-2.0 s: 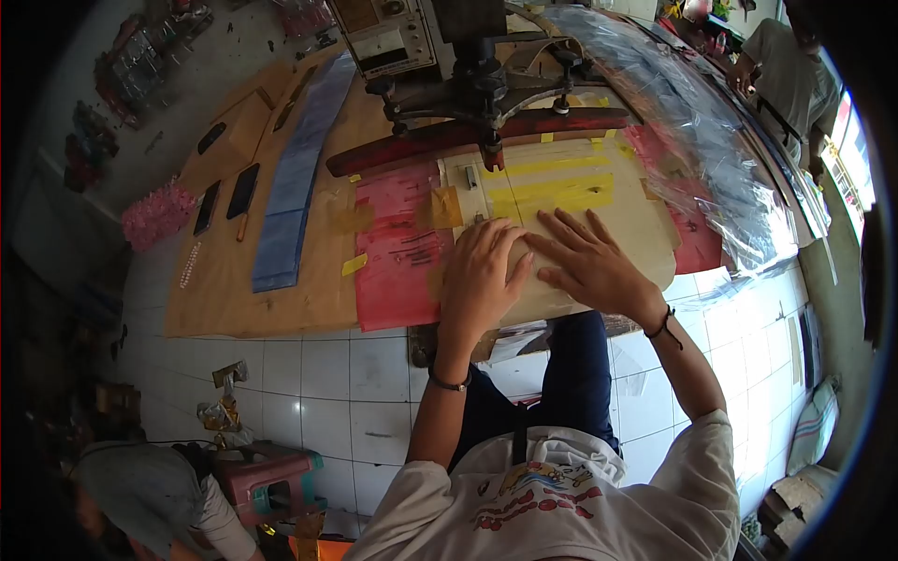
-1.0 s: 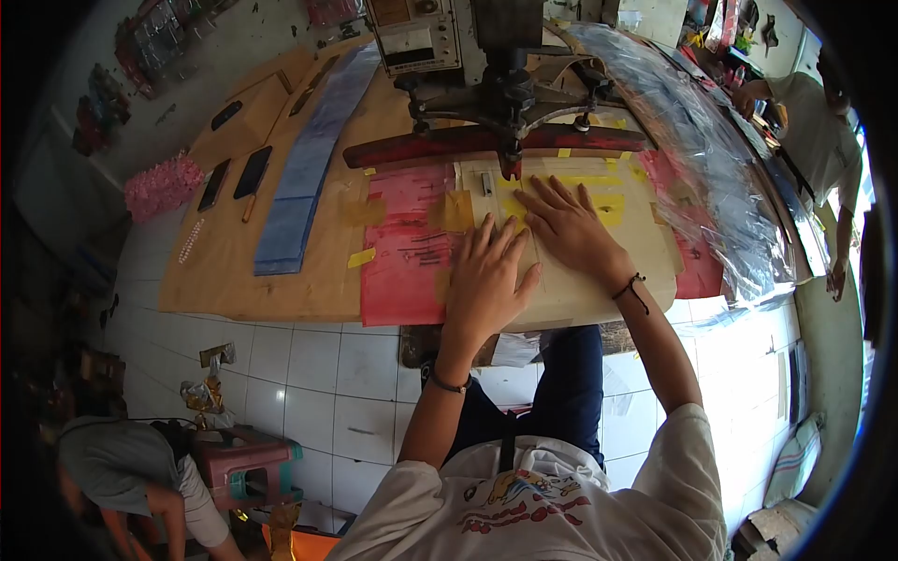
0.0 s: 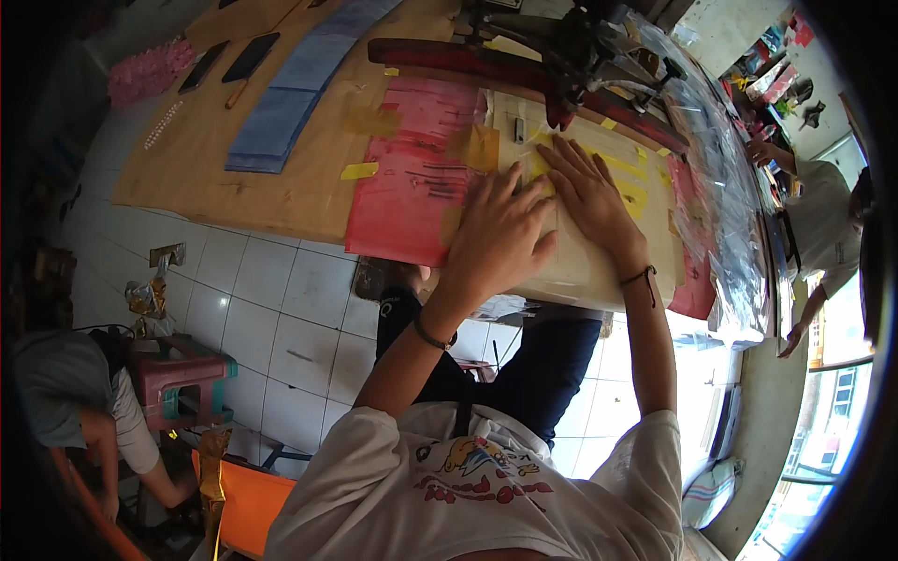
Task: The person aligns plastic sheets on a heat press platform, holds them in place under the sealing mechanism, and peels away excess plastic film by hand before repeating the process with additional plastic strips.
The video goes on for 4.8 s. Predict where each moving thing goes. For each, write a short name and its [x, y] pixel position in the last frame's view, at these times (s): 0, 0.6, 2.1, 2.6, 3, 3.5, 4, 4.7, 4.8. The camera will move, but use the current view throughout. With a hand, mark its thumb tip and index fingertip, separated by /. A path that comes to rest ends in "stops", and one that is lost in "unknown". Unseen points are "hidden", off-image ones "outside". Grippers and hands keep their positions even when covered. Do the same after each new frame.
left hand: [552, 233]/[548, 198] [551, 238]/[547, 206] [531, 266]/[530, 227] [531, 221]/[529, 189] [529, 222]/[532, 189] [526, 202]/[524, 162] [515, 192]/[518, 162] stops
right hand: [556, 178]/[545, 147] [555, 184]/[552, 159] [570, 173]/[563, 161] [574, 178]/[571, 171] [573, 185]/[572, 188] [586, 202]/[583, 199] [584, 210]/[582, 196] stops

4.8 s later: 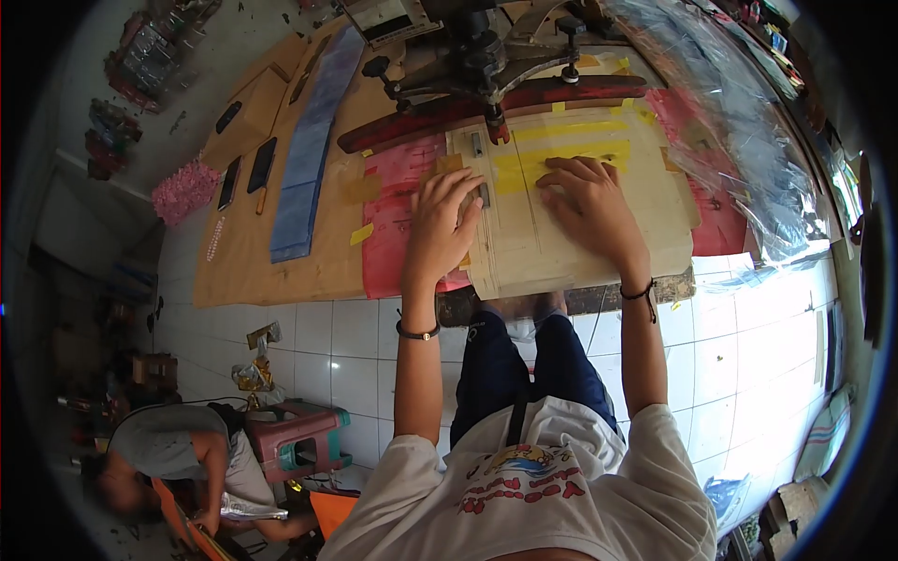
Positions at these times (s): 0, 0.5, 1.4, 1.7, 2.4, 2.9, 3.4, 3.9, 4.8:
clear plastic sleeve: [530, 227] [529, 230] [531, 225] [532, 227] [519, 222] [514, 231] [511, 231] [525, 218] [523, 225]
left hand: [478, 202]/[479, 179] [482, 202]/[478, 179] [484, 205]/[478, 179] [484, 206]/[478, 179] [481, 209]/[475, 182] [484, 212]/[478, 182] [502, 225]/[497, 194] [506, 236]/[506, 215] [500, 224]/[506, 208]
right hand: [552, 195]/[547, 183] [553, 197]/[547, 186] [553, 196]/[550, 186] [554, 195]/[551, 186] [539, 199]/[534, 182] [504, 197]/[500, 157] [523, 244]/[515, 209] [545, 180]/[554, 163] [539, 183]/[535, 179]

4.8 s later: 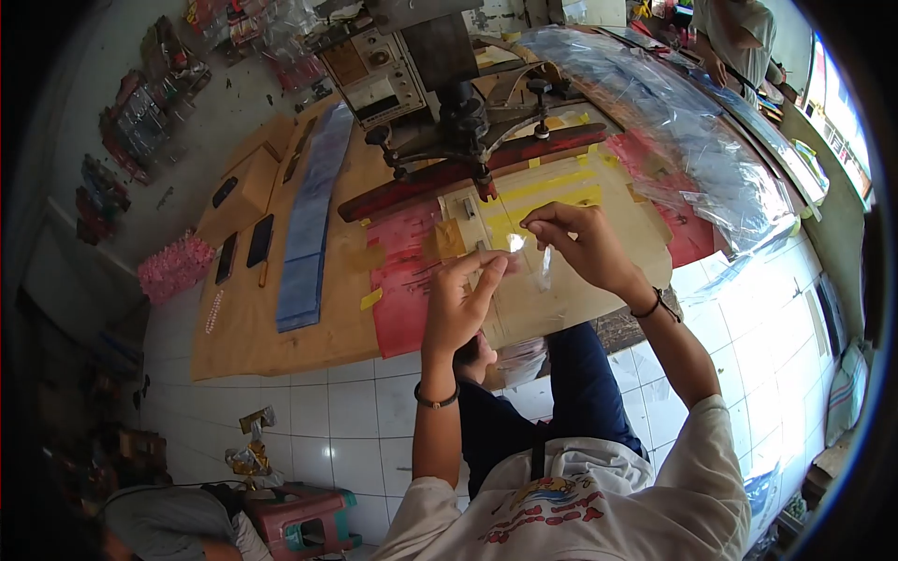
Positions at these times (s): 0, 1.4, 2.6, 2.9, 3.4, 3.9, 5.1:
clear plastic sleeve: [525, 264] [553, 276] [553, 313] [455, 370] [336, 438] [366, 464] [760, 190]
left hand: [506, 265]/[507, 252] [581, 254]/[576, 262] [597, 238]/[589, 249] [475, 247]/[517, 230] [79, 374]/[87, 360] unknown
right hand: [533, 226]/[529, 224] [612, 256]/[604, 257] [605, 324]/[594, 326] [539, 392]/[531, 386] [496, 391]/[497, 382] [512, 361]/[511, 354] [815, 342]/[811, 351]

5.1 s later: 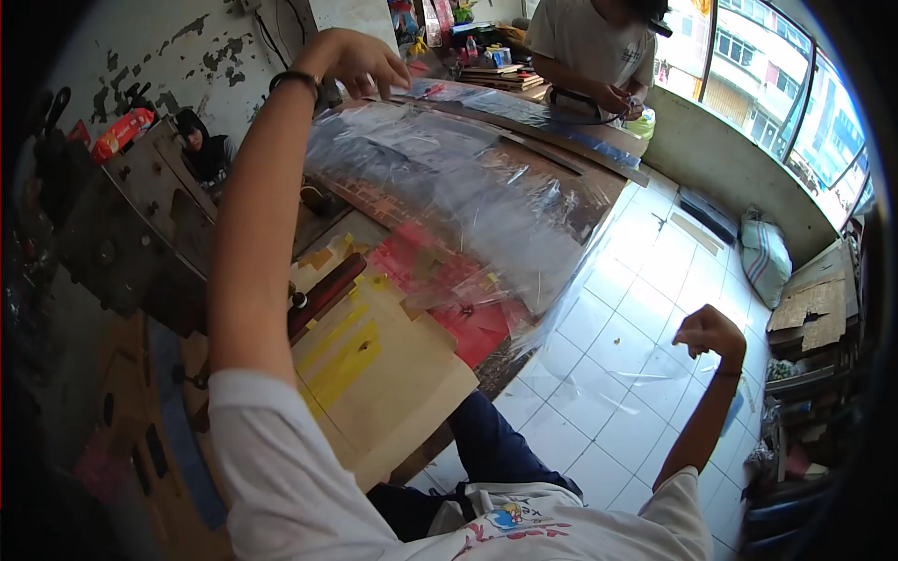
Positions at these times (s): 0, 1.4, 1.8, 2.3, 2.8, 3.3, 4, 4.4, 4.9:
clear plastic sleeve: [547, 231] [447, 217] [432, 178] [418, 161] [404, 180] [377, 196] hidden hidden hidden
clear plastic strip: [175, 421] [175, 421] [175, 421] [175, 421] [175, 421] [175, 421] [175, 421] [172, 403] [175, 414]
left hand: [403, 80]/[397, 82] [348, 504]/[343, 496] [324, 464]/[324, 456] [316, 438]/[316, 432] [324, 456]/[324, 452] [326, 461]/[323, 457] [170, 439]/[156, 434] [186, 410]/[163, 407] [193, 438]/[176, 425]
right hand: [677, 335]/[677, 340] [496, 199]/[500, 181] [413, 171]/[435, 150] [381, 152]/[381, 138] [352, 161]/[359, 129] [481, 252]/[479, 251] [424, 382]/[433, 398] stops

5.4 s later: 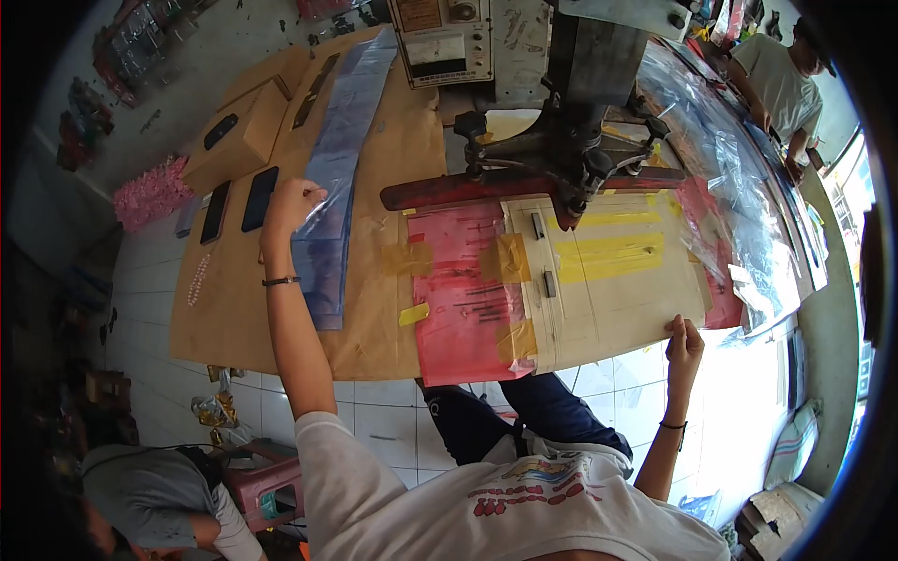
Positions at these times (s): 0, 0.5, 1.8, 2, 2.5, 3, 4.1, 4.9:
left hand: [322, 194]/[320, 193] [313, 203]/[313, 208] [333, 247]/[345, 213] [333, 245]/[344, 215] [328, 236]/[339, 220] [304, 177]/[307, 189] [295, 176]/[308, 173] [296, 173]/[309, 175]
right hand: [680, 316]/[665, 334] [681, 317]/[665, 333] [681, 321]/[664, 335] [681, 321]/[664, 335] [680, 321]/[664, 335] [455, 260]/[450, 250] [310, 203]/[306, 165] [311, 205]/[304, 167]

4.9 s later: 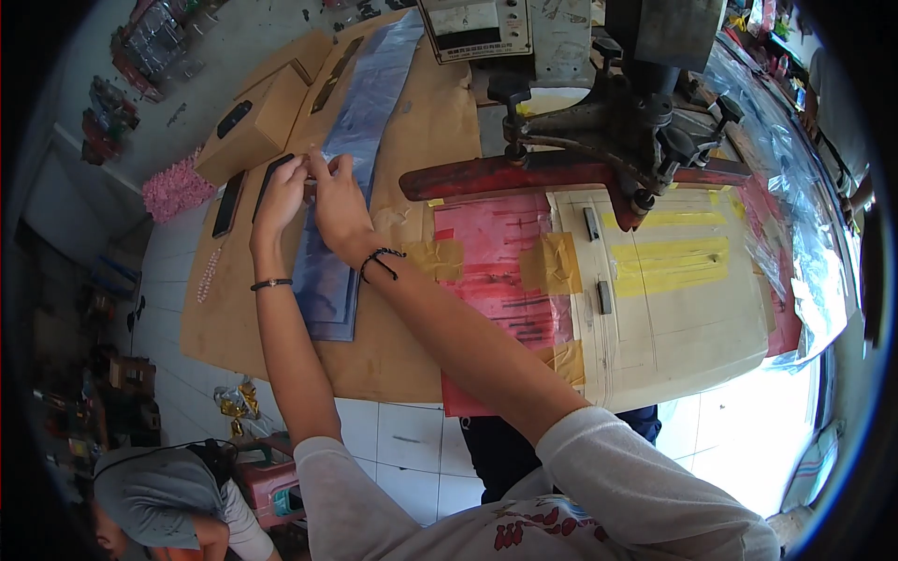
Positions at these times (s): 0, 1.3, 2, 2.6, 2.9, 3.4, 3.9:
clear plastic strip: [348, 154] [348, 155] [343, 159] [334, 157] [314, 139] [298, 148] [329, 130]
left hand: [306, 159]/[322, 161] [283, 157]/[300, 161] [304, 176]/[322, 179] [288, 167]/[298, 158] [267, 150]/[265, 137] [262, 166]/[270, 163] [310, 133]/[305, 142]
right hand: [322, 195]/[314, 151] [316, 192]/[319, 179] [318, 187]/[319, 183] [315, 193]/[320, 184] [314, 193]/[313, 175] [319, 201]/[316, 184] [302, 250]/[311, 207]

